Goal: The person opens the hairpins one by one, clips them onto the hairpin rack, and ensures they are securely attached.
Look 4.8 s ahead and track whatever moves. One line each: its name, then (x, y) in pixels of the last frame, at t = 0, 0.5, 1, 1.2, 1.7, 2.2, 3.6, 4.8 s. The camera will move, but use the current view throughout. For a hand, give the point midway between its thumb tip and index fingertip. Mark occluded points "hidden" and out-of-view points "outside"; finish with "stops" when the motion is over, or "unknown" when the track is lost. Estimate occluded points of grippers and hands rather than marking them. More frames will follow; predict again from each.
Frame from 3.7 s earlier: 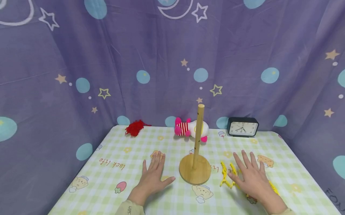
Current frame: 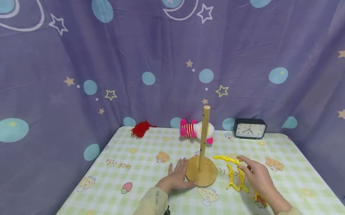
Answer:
yellow hairpin: (227, 159) (214, 159) (203, 159) stops
yellow hairpin: (263, 176) (263, 176) (263, 176) (263, 176) (263, 176) hidden (263, 176) (257, 164)
right hand: (233, 161) (218, 161) (207, 161) (206, 161) (213, 163) (237, 170) (263, 185) (259, 170)

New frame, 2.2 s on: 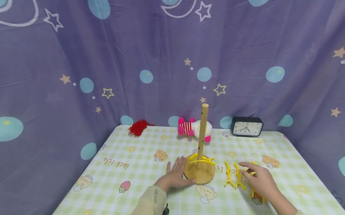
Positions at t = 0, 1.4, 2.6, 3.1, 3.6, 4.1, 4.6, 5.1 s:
yellow hairpin: hidden (260, 173) (254, 162) (235, 154) (218, 153) (204, 154) (201, 154) (202, 157)
right hand: (235, 168) (259, 182) (256, 168) (242, 157) (225, 155) (210, 155) (207, 156) (213, 158)

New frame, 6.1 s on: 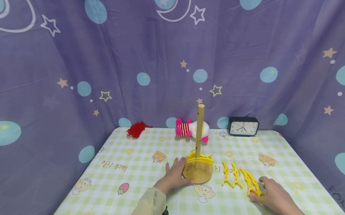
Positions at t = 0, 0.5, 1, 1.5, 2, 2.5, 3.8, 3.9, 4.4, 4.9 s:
yellow hairpin: (254, 183) (255, 179) (239, 162) (222, 156) (204, 153) (199, 156) stops
yellow hairpin: (248, 180) (248, 180) (248, 180) (248, 180) (248, 180) (248, 180) (248, 180) (248, 180) (247, 179) (245, 169)
right hand: (250, 191) (253, 190) (243, 169) (228, 158) (211, 155) (204, 154) (242, 184) (243, 189) (245, 192) (245, 175)

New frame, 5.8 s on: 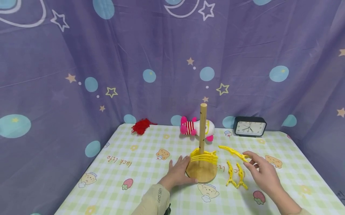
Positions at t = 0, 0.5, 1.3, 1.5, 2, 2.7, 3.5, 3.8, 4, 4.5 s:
yellow hairpin: (234, 152) (226, 149) (205, 149) (203, 150) stops
yellow hairpin: (241, 175) (241, 175) (241, 175) (241, 175) (241, 175) (241, 175) (240, 173) (241, 173) (242, 172) (241, 164)
right hand: (239, 158) (233, 152) (209, 151) (207, 151) (218, 156) (236, 177) (236, 184) (238, 185) (240, 182) (244, 170)

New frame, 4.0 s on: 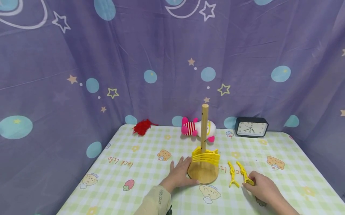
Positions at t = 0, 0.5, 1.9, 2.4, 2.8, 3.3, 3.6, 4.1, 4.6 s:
yellow hairpin: (244, 173) (243, 165) (222, 147) (208, 146) (204, 149) stops
right hand: (242, 183) (246, 171) (231, 147) (216, 146) (211, 148) (224, 154) (230, 165) (228, 177) (227, 183)

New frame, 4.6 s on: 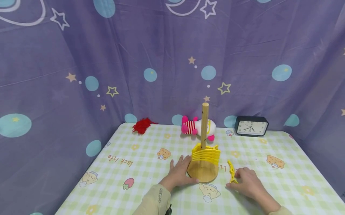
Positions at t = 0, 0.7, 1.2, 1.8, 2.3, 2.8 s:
yellow hairpin: (232, 171) (232, 171) (234, 167) (239, 147) (223, 143) (206, 144)
right hand: (227, 182) (228, 182) (233, 174) (245, 151) (231, 146) (213, 144)

